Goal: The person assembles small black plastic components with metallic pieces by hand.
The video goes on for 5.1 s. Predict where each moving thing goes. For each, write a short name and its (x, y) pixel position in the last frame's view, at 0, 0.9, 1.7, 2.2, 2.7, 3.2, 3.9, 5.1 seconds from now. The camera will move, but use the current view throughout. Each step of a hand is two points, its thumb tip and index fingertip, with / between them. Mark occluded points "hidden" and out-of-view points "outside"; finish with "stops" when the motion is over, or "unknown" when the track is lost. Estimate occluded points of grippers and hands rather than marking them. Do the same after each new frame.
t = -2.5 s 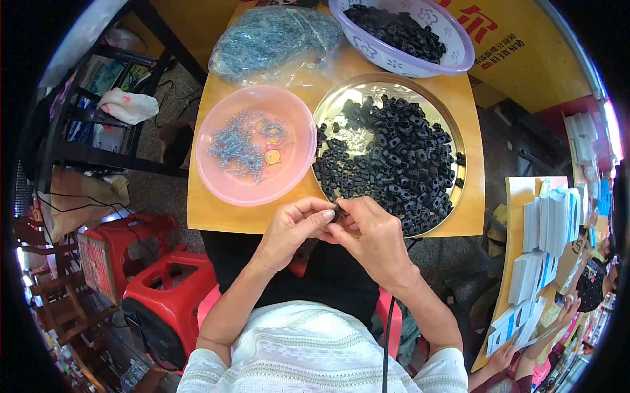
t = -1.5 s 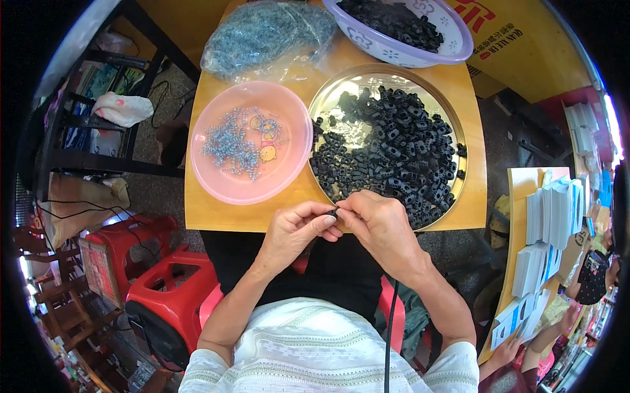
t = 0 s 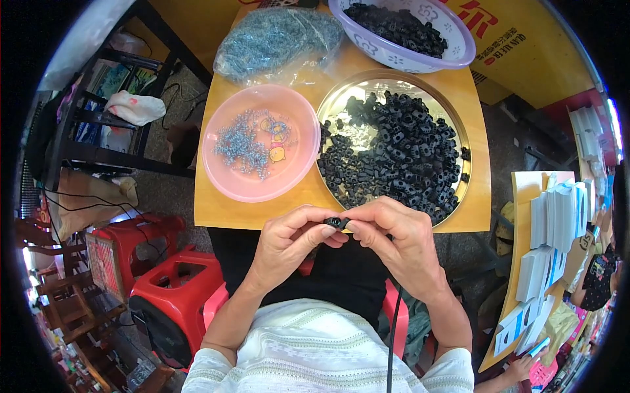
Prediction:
small black plastic cord lock: (337, 223) (334, 224) (329, 199) (340, 198) (340, 204) (322, 217) (327, 218) (330, 220)
left hand: (329, 226)/(335, 216) (327, 227)/(336, 218) (329, 207)/(334, 195) (334, 203)/(340, 202) (336, 212)/(342, 202) (313, 229)/(322, 212) (318, 225)/(325, 214) (319, 225)/(328, 213)
right hand: (354, 228)/(352, 216) (346, 226)/(348, 219) (340, 198)/(345, 197) (339, 217)/(346, 200) (342, 222)/(347, 196) (337, 222)/(335, 209) (338, 222)/(340, 214) (344, 225)/(340, 212)

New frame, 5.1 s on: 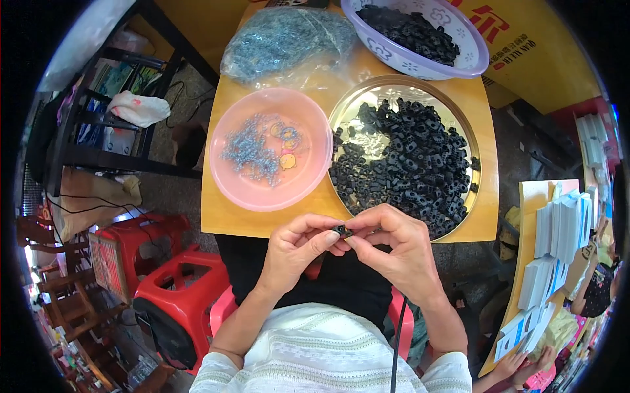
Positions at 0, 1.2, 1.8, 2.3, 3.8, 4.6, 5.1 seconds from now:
small black plastic cord lock: (342, 231) (337, 227) (338, 232) (340, 210) (344, 215) (343, 216) (341, 220)
left hand: (330, 235)/(338, 223) (325, 232)/(333, 217) (328, 237)/(337, 225) (333, 217)/(341, 207) (335, 222)/(343, 211) (336, 223)/(343, 210) (335, 226)/(344, 215)
right hand: (355, 237)/(352, 224) (350, 229)/(345, 216) (350, 230)/(350, 225) (351, 212)/(350, 203) (358, 219)/(358, 210) (357, 215)/(354, 209) (353, 221)/(354, 215)

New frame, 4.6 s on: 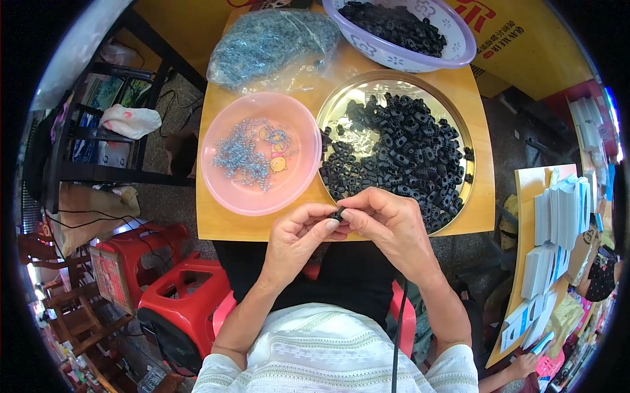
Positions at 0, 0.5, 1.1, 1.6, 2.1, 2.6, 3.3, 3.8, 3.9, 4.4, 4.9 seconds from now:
small black plastic cord lock: (337, 215) (335, 220) (338, 212) (343, 212) (341, 218) (336, 229) (338, 210) (351, 189) (351, 173) hidden hidden
left hand: (330, 222)/(337, 209) (330, 226)/(338, 214) (332, 215)/(339, 209) (333, 216)/(342, 212) (330, 217)/(342, 214) (325, 224)/(343, 223) (330, 219)/(343, 205) (352, 201)/(350, 180) (351, 187)/(350, 163) (391, 13)/outside (364, 116)/(371, 102)
right hand: (350, 214)/(347, 208) (346, 220)/(347, 213) (338, 228)/(343, 203) (342, 230)/(348, 203) (343, 231)/(342, 196) (337, 241)/(337, 212) (467, 321)/(473, 302) (519, 361)/(524, 360) (528, 363)/(532, 363) (552, 370)/(552, 380) unknown

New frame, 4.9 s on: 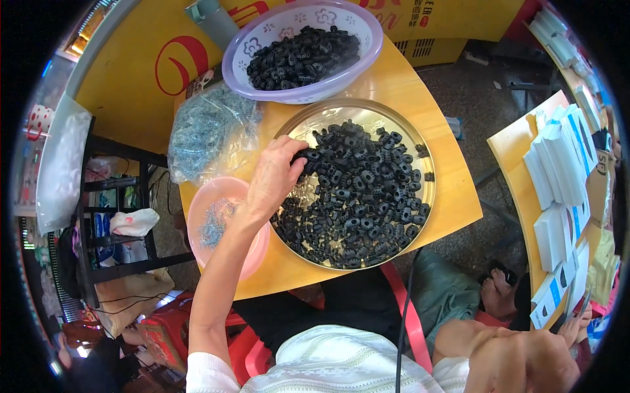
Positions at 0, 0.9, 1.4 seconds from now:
small black plastic cord lock housing: (299, 157) (278, 285) (278, 302)
left hand: (302, 162)/(304, 146) (269, 291)/(262, 258) (278, 305)/(278, 290)

